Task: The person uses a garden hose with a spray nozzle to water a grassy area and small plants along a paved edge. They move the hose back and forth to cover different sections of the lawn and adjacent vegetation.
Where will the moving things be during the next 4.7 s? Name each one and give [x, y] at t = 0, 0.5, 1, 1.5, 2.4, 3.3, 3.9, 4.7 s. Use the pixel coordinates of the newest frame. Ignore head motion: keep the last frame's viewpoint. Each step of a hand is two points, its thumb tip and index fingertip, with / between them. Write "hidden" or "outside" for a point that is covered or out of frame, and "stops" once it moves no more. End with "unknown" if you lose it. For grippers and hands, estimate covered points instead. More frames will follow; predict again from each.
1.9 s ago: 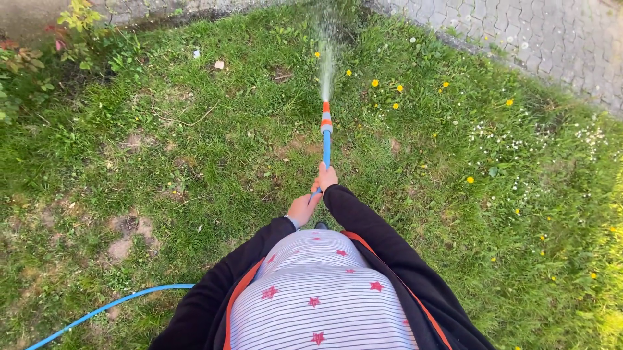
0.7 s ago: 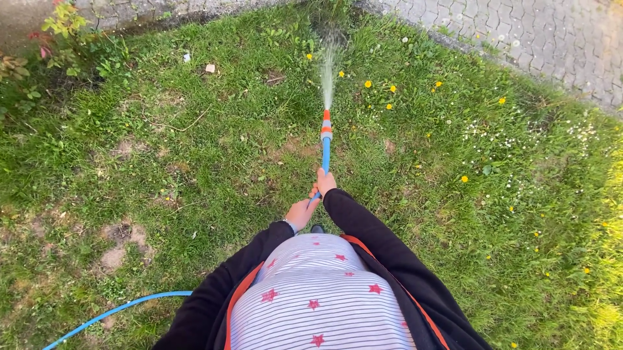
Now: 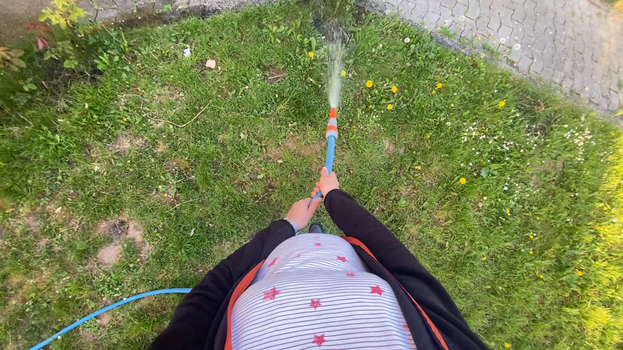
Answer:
blue garden hose with orange and gray spray nozzle: [331, 145] [336, 145] [330, 145] [326, 145] [314, 149] [326, 152] [332, 151] [333, 150]

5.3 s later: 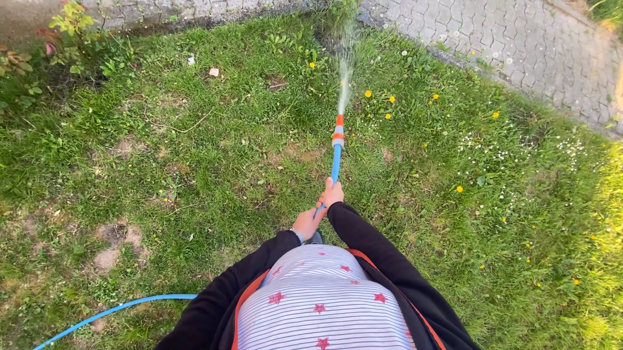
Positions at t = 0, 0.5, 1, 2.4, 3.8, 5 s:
blue garden hose with orange and gray spray nozzle: [337, 153] [335, 152] [329, 152] [335, 159] [314, 160] [308, 153]
right hand: [331, 178]/[329, 185] [328, 178]/[327, 185] [323, 179]/[322, 187] [324, 181]/[324, 189] [313, 181]/[313, 189] [308, 176]/[309, 184]

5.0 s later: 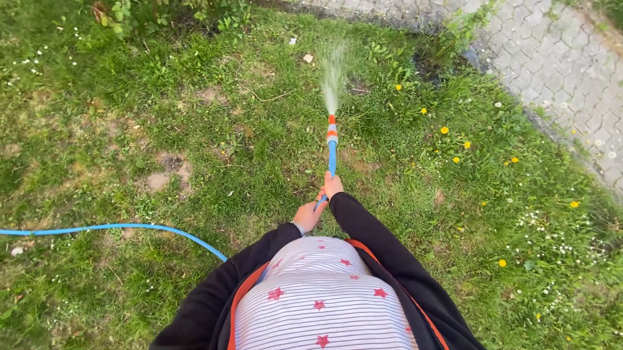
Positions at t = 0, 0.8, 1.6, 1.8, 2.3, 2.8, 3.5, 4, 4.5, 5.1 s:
blue garden hose with orange and gray spray nozzle: [332, 150] [330, 151] [311, 146] [309, 146] [306, 147] [303, 149] [306, 148] [302, 150] [294, 153] [288, 155]
right hand: [325, 172]/[323, 181] [325, 173]/[324, 181] [313, 171]/[313, 179] [312, 172]/[312, 179] [311, 174]/[312, 180] [311, 174]/[312, 181] [312, 175]/[313, 181] [309, 177]/[311, 183] [304, 178]/[306, 184] [301, 180]/[304, 186]

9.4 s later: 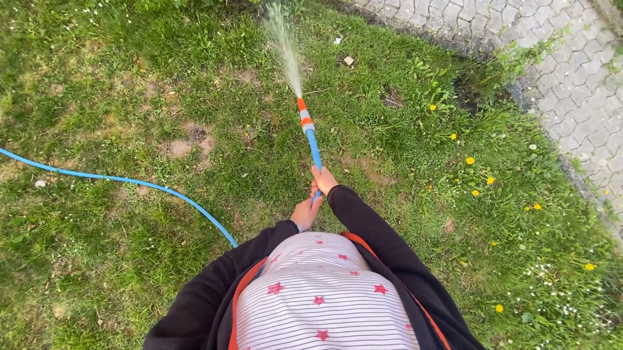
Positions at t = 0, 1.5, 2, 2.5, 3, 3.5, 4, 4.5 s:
blue garden hose with orange and gray spray nozzle: [311, 138] [347, 138] [355, 138] [365, 131] [369, 132] [378, 139] stops
left hand: [322, 197]/[317, 212] [336, 194]/[329, 207] [339, 193]/[332, 204] [341, 183]/[333, 193] [341, 179]/[331, 189] stops
right hand: [311, 167]/[312, 175] [340, 167]/[348, 155] [346, 165]/[355, 154] [351, 157]/[361, 149] [354, 156]/[366, 149] [357, 160]/[371, 154] [360, 160]/[373, 156] [360, 161]/[375, 157]

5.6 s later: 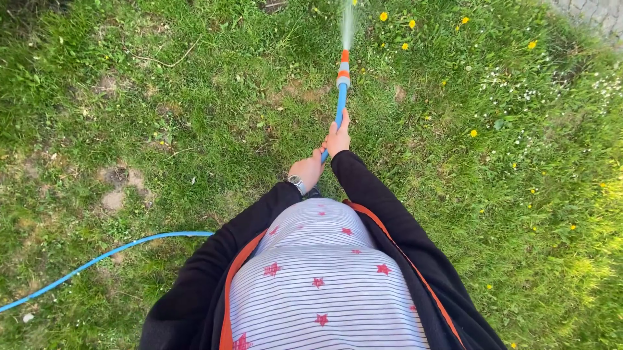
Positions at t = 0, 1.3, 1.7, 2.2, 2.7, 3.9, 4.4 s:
blue garden hose with orange and gray spray nozzle: [343, 92] [336, 90] [341, 94] [343, 99] [311, 108] [347, 105] [369, 114]
left hand: [325, 164]/[317, 161] [320, 163]/[314, 161] [325, 166]/[317, 164] [326, 171]/[318, 167] [316, 171]/[308, 167] [313, 179]/[305, 174] [295, 189]/[290, 185]
right hand: [336, 123]/[344, 111] [330, 122]/[340, 107] [334, 124]/[343, 110] [335, 128]/[344, 114] [314, 128]/[317, 117] [336, 130]/[346, 120] [354, 138]/[366, 128]

